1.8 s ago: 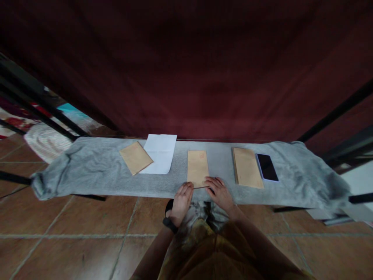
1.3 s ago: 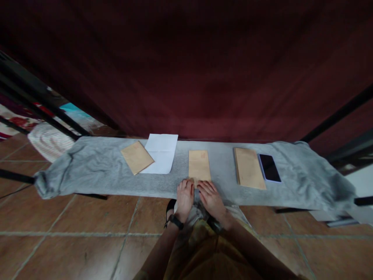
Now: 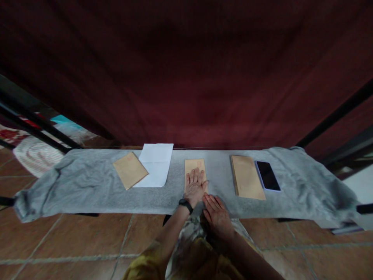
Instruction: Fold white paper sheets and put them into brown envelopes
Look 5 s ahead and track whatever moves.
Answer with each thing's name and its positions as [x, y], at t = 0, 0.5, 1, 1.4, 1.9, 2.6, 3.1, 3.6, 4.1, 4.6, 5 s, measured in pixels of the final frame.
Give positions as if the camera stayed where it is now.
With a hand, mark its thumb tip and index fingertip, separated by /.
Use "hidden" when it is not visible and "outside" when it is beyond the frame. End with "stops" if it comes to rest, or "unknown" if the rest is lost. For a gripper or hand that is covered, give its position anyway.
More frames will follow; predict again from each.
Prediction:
brown paper envelope: [195, 179] [196, 179] [196, 179] [196, 180] [196, 180] [204, 179] [198, 181] stops
left hand: [206, 182]/[203, 172] [206, 172]/[202, 163] [201, 198]/[202, 187] [192, 198]/[188, 187] [191, 194]/[184, 182] [204, 194]/[196, 186] [193, 199]/[192, 187] [206, 177]/[202, 168] [208, 175]/[206, 166] [208, 194]/[210, 183] [209, 209]/[211, 195]
right hand: [206, 210]/[202, 198] [207, 210]/[202, 197] [206, 210]/[202, 199] [206, 211]/[203, 198] [207, 211]/[203, 199] [212, 193]/[206, 196] [209, 208]/[205, 197] [207, 209]/[205, 196] [207, 210]/[205, 196] [213, 209]/[206, 200] [214, 208]/[208, 200]

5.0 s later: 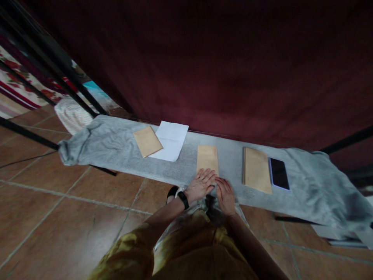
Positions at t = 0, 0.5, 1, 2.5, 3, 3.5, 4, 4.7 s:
left hand: [213, 188]/[217, 177] [210, 197]/[213, 186] [205, 200]/[208, 184] [218, 156]/[215, 148] [216, 170]/[218, 162] [212, 187]/[213, 174] [207, 195]/[211, 180] [203, 199]/[203, 180]
right hand: [218, 189]/[213, 181] [211, 186]/[206, 177] [209, 192]/[208, 179] [216, 192]/[214, 180] [216, 193]/[214, 181] [216, 192]/[214, 182] [208, 191]/[209, 179] [215, 194]/[216, 183]

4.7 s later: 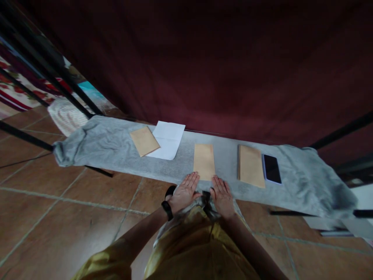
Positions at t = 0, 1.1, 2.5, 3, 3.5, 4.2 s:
left hand: [201, 195]/[200, 178] [198, 193]/[199, 178] [209, 157]/[207, 149] [202, 169]/[202, 160] [204, 188]/[207, 175] [198, 189]/[203, 178]
right hand: [212, 191]/[212, 179] [205, 157]/[208, 150] [207, 177]/[207, 168] [208, 178]/[208, 168] [209, 183]/[207, 173] [215, 190]/[213, 178]

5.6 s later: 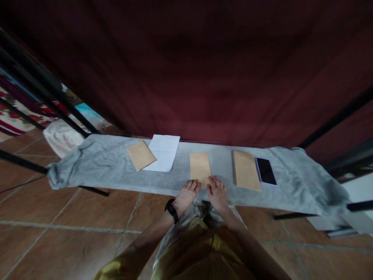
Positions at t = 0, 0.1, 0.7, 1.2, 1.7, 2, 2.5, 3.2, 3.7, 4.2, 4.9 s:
left hand: [194, 191]/[201, 185] [194, 192]/[201, 185] [197, 191]/[201, 185] [200, 190]/[203, 183] [200, 190]/[203, 183] [199, 190]/[203, 183] [199, 190]/[203, 183] [199, 189]/[203, 183] [199, 189]/[203, 183] [204, 179]/[205, 172] [210, 164]/[209, 156]
right hand: [210, 186]/[208, 179] [207, 186]/[205, 179] [202, 172]/[202, 164] [201, 164]/[204, 157] [197, 161]/[200, 155] [194, 163]/[196, 157] [198, 163]/[202, 156] [201, 175]/[202, 166] [205, 187]/[203, 178] [208, 193]/[202, 189] [209, 193]/[203, 190]

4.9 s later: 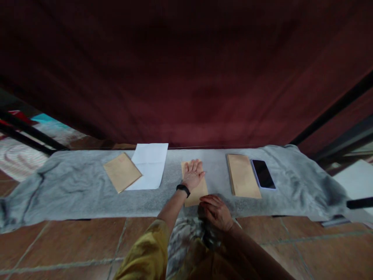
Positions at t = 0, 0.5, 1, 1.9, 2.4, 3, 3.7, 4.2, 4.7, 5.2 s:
left hand: [204, 173]/[202, 163] [203, 194]/[205, 184] [202, 216]/[205, 200] [199, 225]/[200, 206] [201, 206]/[201, 193] [203, 173]/[201, 162] [204, 188]/[203, 176] [202, 200]/[205, 189] [198, 216]/[204, 202] [198, 217]/[203, 202]
right hand: [206, 210]/[199, 206] [208, 209]/[201, 206] [207, 210]/[201, 207] [208, 208]/[202, 206] [212, 216]/[203, 205] [211, 217]/[202, 204] [210, 217]/[202, 204] [212, 217]/[203, 204] [212, 213]/[203, 202] [198, 187]/[196, 176]

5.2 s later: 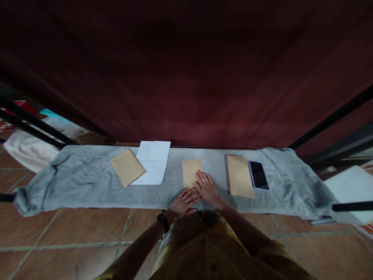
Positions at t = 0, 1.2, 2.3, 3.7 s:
left hand: [196, 211]/[202, 199] [195, 211]/[200, 198] [197, 197]/[193, 183] [189, 182]/[187, 170]
right hand: [198, 185]/[196, 175] [196, 185]/[197, 175] [202, 196]/[199, 184] [198, 184]/[198, 176]

